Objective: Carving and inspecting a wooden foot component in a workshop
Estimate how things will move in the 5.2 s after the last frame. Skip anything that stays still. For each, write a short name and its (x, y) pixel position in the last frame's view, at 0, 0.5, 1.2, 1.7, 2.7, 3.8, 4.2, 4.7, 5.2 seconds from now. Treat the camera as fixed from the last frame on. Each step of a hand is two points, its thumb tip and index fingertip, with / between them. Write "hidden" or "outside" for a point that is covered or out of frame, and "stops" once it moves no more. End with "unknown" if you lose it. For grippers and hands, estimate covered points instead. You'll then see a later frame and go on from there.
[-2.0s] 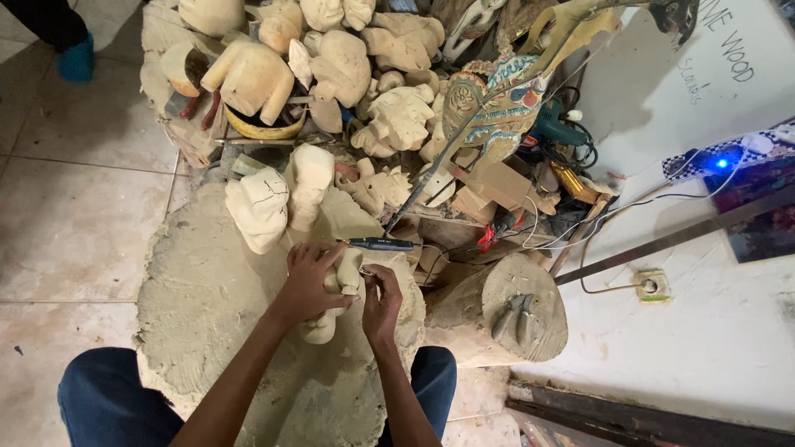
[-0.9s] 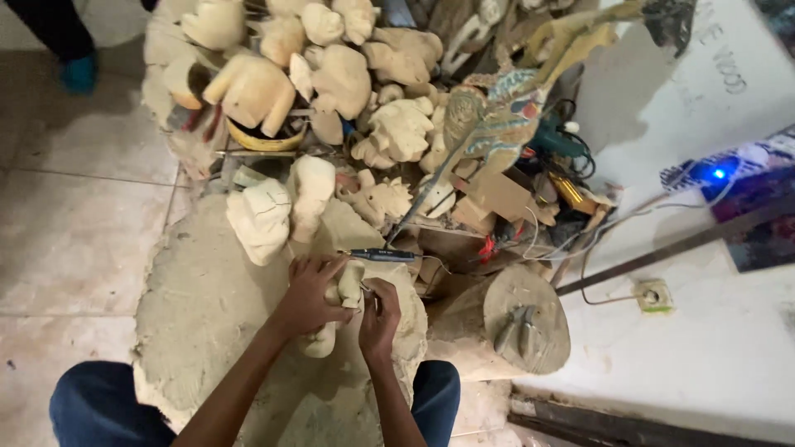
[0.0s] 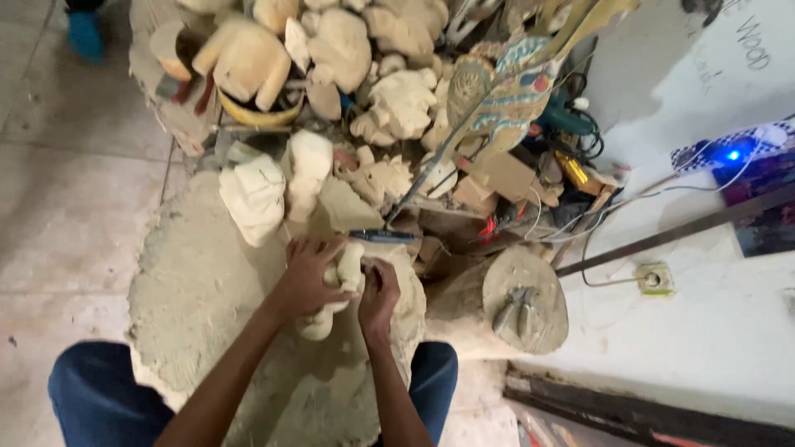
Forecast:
small folded piece of sandpaper: (366, 266) (363, 271) (365, 274) (365, 275) (367, 282) (358, 274) stops

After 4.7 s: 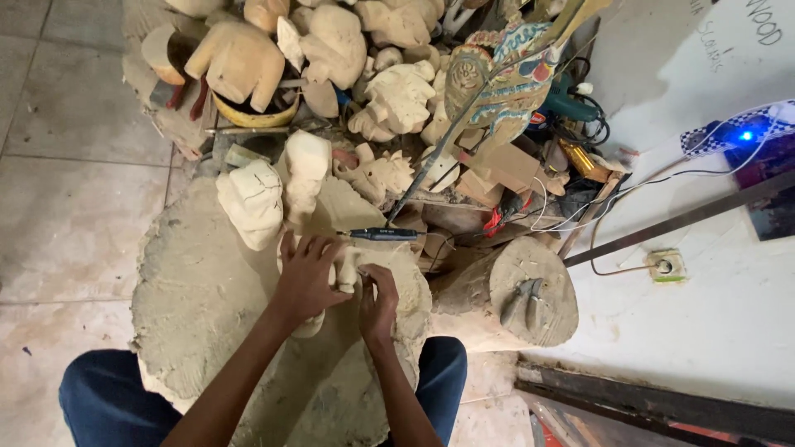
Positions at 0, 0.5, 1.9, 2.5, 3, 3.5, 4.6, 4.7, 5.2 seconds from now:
small folded piece of sandpaper: (364, 273) (362, 273) (356, 275) (361, 268) (363, 274) (355, 269) (348, 277) (359, 270) (359, 271)
right hand: (368, 273)/(361, 267) (368, 272)/(358, 270) (363, 274)/(354, 274) (366, 269)/(360, 267) (367, 273)/(360, 267) (361, 272)/(355, 261) (352, 281)/(346, 274) (363, 274)/(357, 269) (362, 276)/(355, 268)

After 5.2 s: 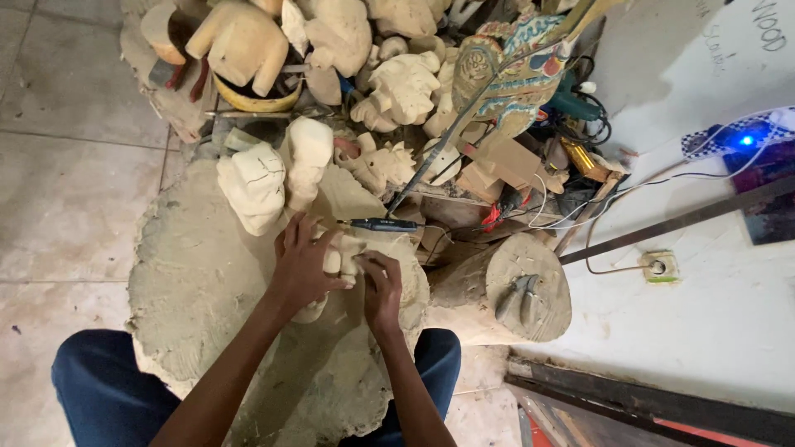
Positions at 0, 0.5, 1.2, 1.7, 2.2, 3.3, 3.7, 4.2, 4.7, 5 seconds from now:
small folded piece of sandpaper: (359, 260) (347, 266) (350, 267) (352, 265) (358, 255) (355, 260) (362, 253) (356, 260) (388, 250) (380, 248)
left hand: (350, 285)/(340, 231) (352, 283)/(340, 233) (351, 284)/(338, 229) (351, 285)/(338, 233) (350, 287)/(338, 233) (351, 280)/(340, 231) (350, 281)/(337, 229) (352, 284)/(341, 231) (339, 277)/(332, 220) (341, 275)/(318, 211)
right hand: (362, 265)/(356, 257) (352, 271)/(346, 266) (360, 272)/(350, 265) (359, 273)/(352, 268) (364, 267)/(355, 256) (362, 269)/(354, 262) (367, 262)/(359, 256) (359, 269)/(355, 262) (395, 259)/(388, 247) (387, 255)/(379, 244)

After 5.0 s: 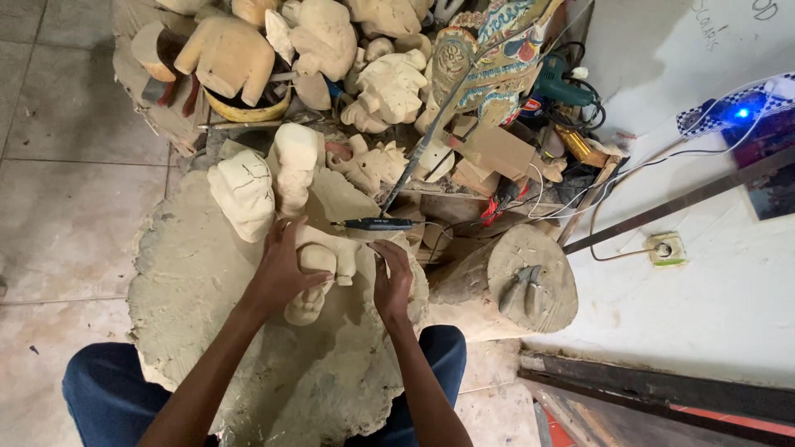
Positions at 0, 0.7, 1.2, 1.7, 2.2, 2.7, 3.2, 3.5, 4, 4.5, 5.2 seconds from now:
pale carved wooden figure piece: (319, 264) (326, 264) (324, 264) (338, 258) (329, 267) stops
small folded piece of sandpaper: (373, 247) (365, 247) (353, 260) (374, 256) (359, 253) (358, 253) (357, 249) (355, 250) (362, 253) (343, 261) (347, 260)
left hand: (333, 276)/(308, 214) (354, 288)/(328, 228) (351, 286)/(328, 230) (346, 292)/(340, 233) (344, 285)/(330, 226) (338, 286)/(327, 226) (342, 283)/(328, 229) (341, 282)/(325, 225) (340, 286)/(327, 230) (346, 295)/(338, 230) (344, 287)/(333, 231)
right hand: (380, 254)/(370, 243) (370, 257)/(362, 248) (358, 268)/(348, 259) (377, 261)/(371, 250) (366, 261)/(357, 253) (361, 261)/(353, 251) (358, 257)/(355, 244) (357, 258)/(353, 248) (364, 262)/(359, 253) (349, 267)/(336, 259) (352, 269)/(339, 258)

